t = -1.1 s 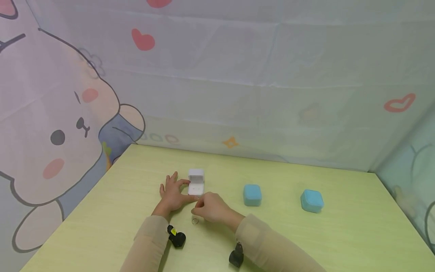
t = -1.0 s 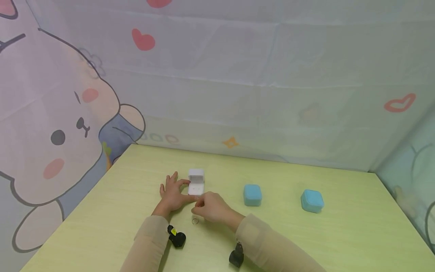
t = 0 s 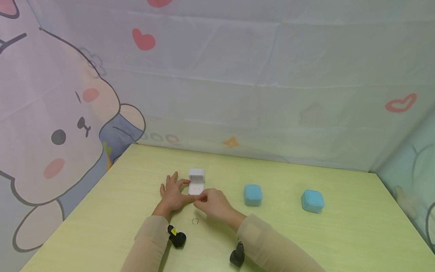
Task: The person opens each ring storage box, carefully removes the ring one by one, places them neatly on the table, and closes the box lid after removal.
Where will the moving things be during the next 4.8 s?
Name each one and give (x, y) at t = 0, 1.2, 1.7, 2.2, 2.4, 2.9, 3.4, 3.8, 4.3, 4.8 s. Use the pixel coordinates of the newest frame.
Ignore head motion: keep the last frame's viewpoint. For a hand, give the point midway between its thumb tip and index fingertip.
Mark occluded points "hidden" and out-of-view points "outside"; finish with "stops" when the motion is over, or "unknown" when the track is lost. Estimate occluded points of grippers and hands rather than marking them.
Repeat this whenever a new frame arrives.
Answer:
right hand: (196, 198) (198, 190) (199, 187) (200, 186) (201, 184) (202, 181) (202, 179) (203, 177) (204, 172) (205, 170)

